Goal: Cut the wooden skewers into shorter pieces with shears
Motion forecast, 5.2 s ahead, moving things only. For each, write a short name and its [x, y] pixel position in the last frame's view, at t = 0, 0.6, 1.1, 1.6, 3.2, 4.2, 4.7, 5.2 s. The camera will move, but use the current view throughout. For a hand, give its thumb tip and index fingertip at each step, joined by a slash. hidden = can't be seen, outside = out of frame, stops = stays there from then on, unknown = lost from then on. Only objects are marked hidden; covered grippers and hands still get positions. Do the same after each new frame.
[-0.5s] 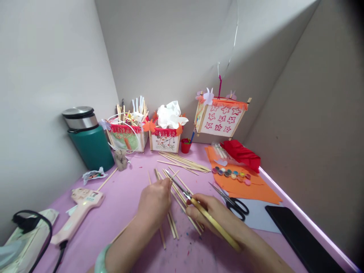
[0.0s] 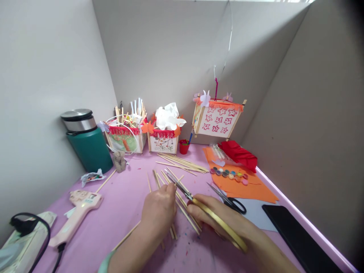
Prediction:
gold-handled scissors: [197, 202] [193, 204] [199, 205] [200, 203] [193, 200] [223, 166] [233, 154] [223, 149]
wooden skewer: [151, 211] [150, 212] [151, 207] [145, 210] [144, 195] [130, 165] [138, 172] [167, 188]
left hand: [170, 192]/[173, 194] [173, 186]/[173, 197] [175, 185]/[175, 198] [170, 187]/[169, 192] [151, 180]/[154, 181] [130, 170]/[137, 188] [138, 175]/[141, 195] [161, 189]/[160, 203]
right hand: [187, 208]/[198, 218] [188, 213]/[192, 218] [189, 214]/[197, 219] [193, 209]/[198, 218] [200, 203]/[196, 194] unknown

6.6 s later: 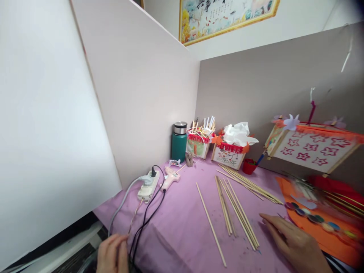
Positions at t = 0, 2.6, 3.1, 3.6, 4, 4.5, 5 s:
wooden skewer: [210, 221] [210, 221] [210, 221] [210, 221] [210, 221] [214, 208] [230, 171]
red-handled pruning shears: hidden hidden hidden [278, 213] [293, 213] [292, 213] [289, 210]
right hand: [268, 228]/[262, 217] [265, 223]/[260, 217] [264, 229]/[257, 213] [278, 224]/[267, 197] [279, 219]/[276, 202] [279, 216]/[278, 201] [278, 210]/[270, 200]

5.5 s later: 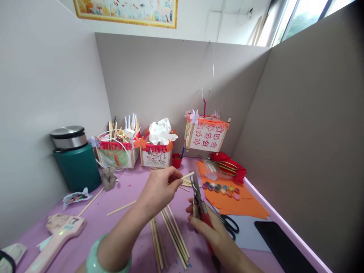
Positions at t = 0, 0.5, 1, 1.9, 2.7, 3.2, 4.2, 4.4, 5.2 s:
wooden skewer: [151, 194] [152, 197] [153, 198] [151, 202] [153, 198] stops
left hand: [181, 179]/[184, 179] [184, 183]/[187, 184] [185, 183]/[189, 185] [185, 183]/[187, 188] [184, 183]/[181, 195] [185, 183]/[181, 193] [185, 182]/[180, 194] [186, 183]/[180, 195] [183, 183]/[180, 192]
right hand: [192, 216]/[189, 204] [191, 221]/[187, 206] [192, 223]/[188, 206] [195, 224]/[189, 210] [196, 223]/[189, 204] [197, 226]/[189, 206] [200, 230]/[189, 206] stops

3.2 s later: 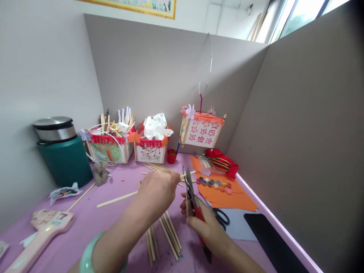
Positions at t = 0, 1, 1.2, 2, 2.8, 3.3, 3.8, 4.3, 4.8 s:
wooden skewer: [146, 190] [145, 191] [145, 191] [145, 191] [142, 194] stops
left hand: [179, 177]/[175, 187] [179, 177]/[173, 188] [179, 178]/[173, 189] [177, 178]/[173, 186] [176, 177]/[172, 188] [176, 178]/[171, 190] [178, 178]/[170, 192] [176, 177]/[172, 185] [176, 178]/[168, 191]

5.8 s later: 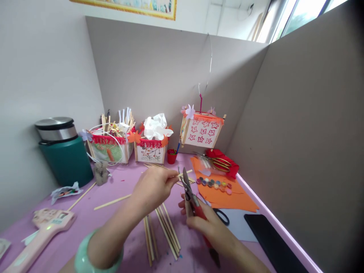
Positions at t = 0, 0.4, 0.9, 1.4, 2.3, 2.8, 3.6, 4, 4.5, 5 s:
wooden skewer: [143, 190] [136, 181] [136, 180] [138, 179] [135, 182] [156, 174] [154, 179] [155, 177] [136, 177] [119, 221]
red-handled pruning shears: [192, 204] [194, 203] [194, 202] [195, 204] [188, 210] [198, 203] [191, 200] [192, 202] [189, 201] [186, 221]
left hand: [177, 177]/[175, 184] [173, 172]/[173, 174] [173, 173]/[174, 176] [175, 173]/[176, 177] [169, 167]/[171, 171] [180, 173]/[181, 180] [177, 176]/[179, 181] [177, 174]/[174, 184] [155, 160]/[155, 168] [131, 185]/[128, 183]
right hand: [188, 219]/[181, 204] [191, 214]/[184, 198] [191, 215]/[185, 202] [199, 224]/[179, 213] [193, 197]/[175, 211] [189, 209]/[188, 188] [194, 215]/[188, 191] [197, 215]/[187, 197] [191, 212]/[191, 197] [182, 223]/[191, 203]

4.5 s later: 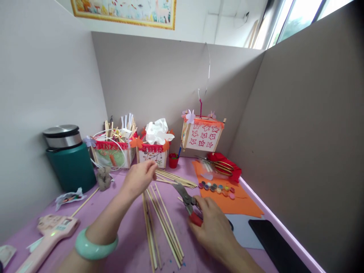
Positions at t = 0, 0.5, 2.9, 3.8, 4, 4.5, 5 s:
wooden skewer: [138, 182] [121, 227] hidden [126, 213] [124, 209] [121, 218] [120, 221]
red-handled pruning shears: [191, 206] [189, 228] [188, 231] stops
left hand: [157, 165]/[157, 172] [133, 190]/[130, 188] unknown
right hand: [194, 218]/[193, 202] [185, 230]/[193, 208] [197, 222]/[193, 218] [179, 228]/[175, 223] [177, 231]/[175, 226] [181, 229]/[175, 224] [173, 230]/[169, 229]

